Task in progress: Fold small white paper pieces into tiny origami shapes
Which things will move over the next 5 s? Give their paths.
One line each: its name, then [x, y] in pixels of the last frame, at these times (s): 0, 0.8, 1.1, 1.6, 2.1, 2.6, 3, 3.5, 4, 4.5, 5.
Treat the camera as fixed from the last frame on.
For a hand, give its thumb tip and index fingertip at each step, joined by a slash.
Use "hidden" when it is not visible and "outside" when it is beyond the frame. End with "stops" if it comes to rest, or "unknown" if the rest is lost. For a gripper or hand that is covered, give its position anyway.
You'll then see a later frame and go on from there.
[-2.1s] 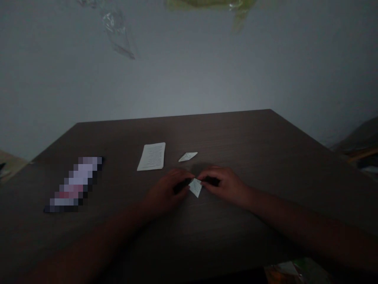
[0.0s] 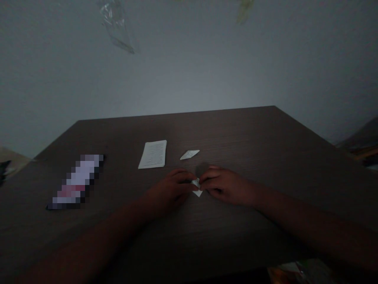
left hand: [184, 191]/[199, 193] [183, 191]/[195, 193] [175, 188]/[182, 192] [184, 187]/[191, 189] [186, 189]/[191, 189] [183, 190]/[193, 190] [188, 191]/[194, 190] [190, 192]/[198, 191] [193, 194]/[198, 193] [193, 197]/[194, 197] [191, 201]/[196, 199]
right hand: [204, 189]/[194, 194] [207, 200]/[199, 198] [207, 202]/[200, 199] [206, 194]/[198, 195] [207, 190]/[195, 191] [206, 184]/[199, 189] [204, 196]/[203, 200] [202, 189]/[201, 191] [202, 181]/[204, 182] [200, 180]/[203, 180] [202, 189]/[203, 189]

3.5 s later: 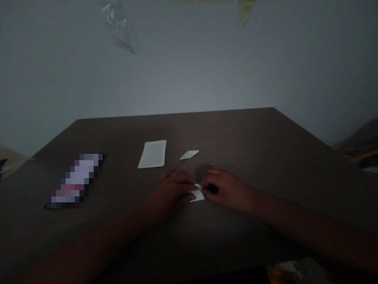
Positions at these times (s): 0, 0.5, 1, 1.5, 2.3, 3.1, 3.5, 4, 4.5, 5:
left hand: [190, 193]/[197, 192] [192, 194]/[197, 193] [192, 197]/[193, 198] [190, 201]/[195, 199] [194, 201]/[195, 198] [186, 190]/[188, 194] [185, 190]/[185, 194] [188, 188]/[186, 193] [189, 193]/[189, 198] [190, 195]/[188, 200]
right hand: [201, 189]/[201, 191] [201, 181]/[203, 182] [200, 180]/[203, 180] [201, 190]/[202, 189] [203, 197]/[200, 195] [202, 193]/[205, 198] [203, 188]/[205, 195] [201, 191]/[204, 194] [205, 187]/[204, 192] [199, 186]/[205, 190]

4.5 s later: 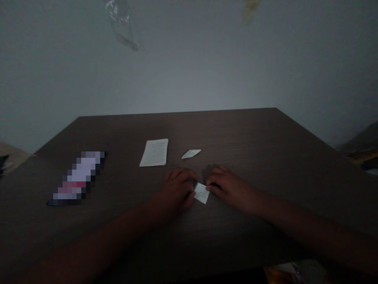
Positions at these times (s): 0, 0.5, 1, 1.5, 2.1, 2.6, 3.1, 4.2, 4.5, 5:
left hand: [190, 192]/[190, 197] [191, 194]/[189, 199] [189, 192]/[200, 179] [190, 195]/[198, 183] [189, 196]/[197, 183] [188, 195]/[195, 192] stops
right hand: [207, 187]/[206, 192] [200, 186]/[206, 190] [202, 185]/[206, 189] [201, 187]/[200, 189] [205, 201]/[195, 196] [208, 199]/[195, 192] [209, 197]/[193, 190] [207, 177]/[207, 179] [205, 185]/[204, 185] [202, 190]/[205, 186]

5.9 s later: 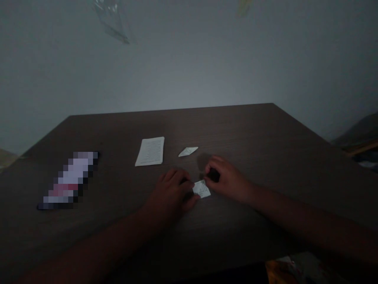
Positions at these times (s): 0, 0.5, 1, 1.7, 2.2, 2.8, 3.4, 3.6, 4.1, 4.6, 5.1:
left hand: [191, 195]/[191, 192] [188, 191]/[191, 193] [187, 187]/[189, 193] [187, 192]/[193, 198] [179, 199]/[196, 198] [181, 201]/[195, 198] [181, 204]/[194, 199] [181, 205]/[194, 199] [182, 206]/[194, 199] [180, 202]/[195, 197] [180, 201]/[192, 199]
right hand: [205, 179]/[207, 177] [203, 179]/[204, 177] [199, 187]/[199, 181] [199, 186]/[200, 181] [198, 187]/[202, 181] [202, 199]/[203, 184] [203, 193]/[203, 190] [202, 188]/[204, 189] [204, 197]/[202, 190] [199, 186]/[202, 185] [200, 180]/[203, 179]

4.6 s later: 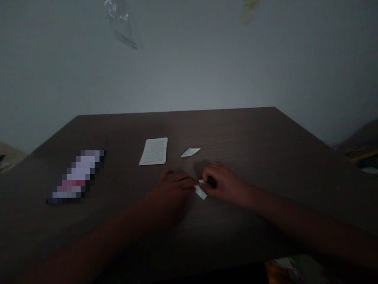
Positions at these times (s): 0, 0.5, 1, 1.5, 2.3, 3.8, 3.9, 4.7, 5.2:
small folded white paper: [202, 190] [202, 188] [203, 188] [202, 185] [198, 181] [196, 182] [196, 180] [193, 183] [192, 183]
left hand: [182, 201]/[196, 197] [182, 200]/[193, 199] [189, 201]/[195, 197] [195, 191]/[196, 191] [192, 184]/[195, 183] [193, 189]/[193, 192] [192, 188]/[193, 191] [187, 188]/[191, 176] [184, 186]/[189, 174]
right hand: [200, 186]/[203, 185] [201, 180]/[204, 179] [200, 172]/[201, 172] [199, 183]/[200, 182] [202, 182]/[202, 189] [200, 180]/[199, 183] [199, 181]/[199, 186] [200, 192]/[190, 187] [198, 197]/[188, 186]

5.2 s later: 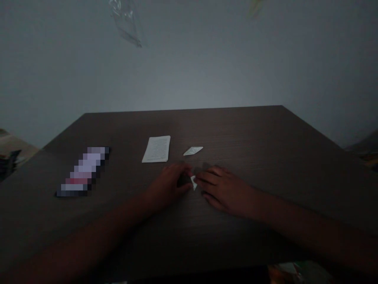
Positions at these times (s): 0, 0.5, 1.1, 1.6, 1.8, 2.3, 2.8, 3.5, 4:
left hand: [186, 185]/[191, 173] [188, 187]/[193, 177] [192, 187]/[194, 173] [187, 184]/[193, 182] [187, 182]/[196, 185] [188, 191]/[195, 190] [189, 188]/[195, 194] [190, 187]/[193, 193] [191, 186]/[195, 187]
right hand: [200, 197]/[190, 185] [202, 196]/[189, 186] [202, 192]/[190, 184] [201, 184]/[193, 186] [198, 181]/[193, 183] [199, 184]/[195, 184] [197, 186]/[194, 185] [196, 194]/[193, 184] [199, 194]/[194, 186]

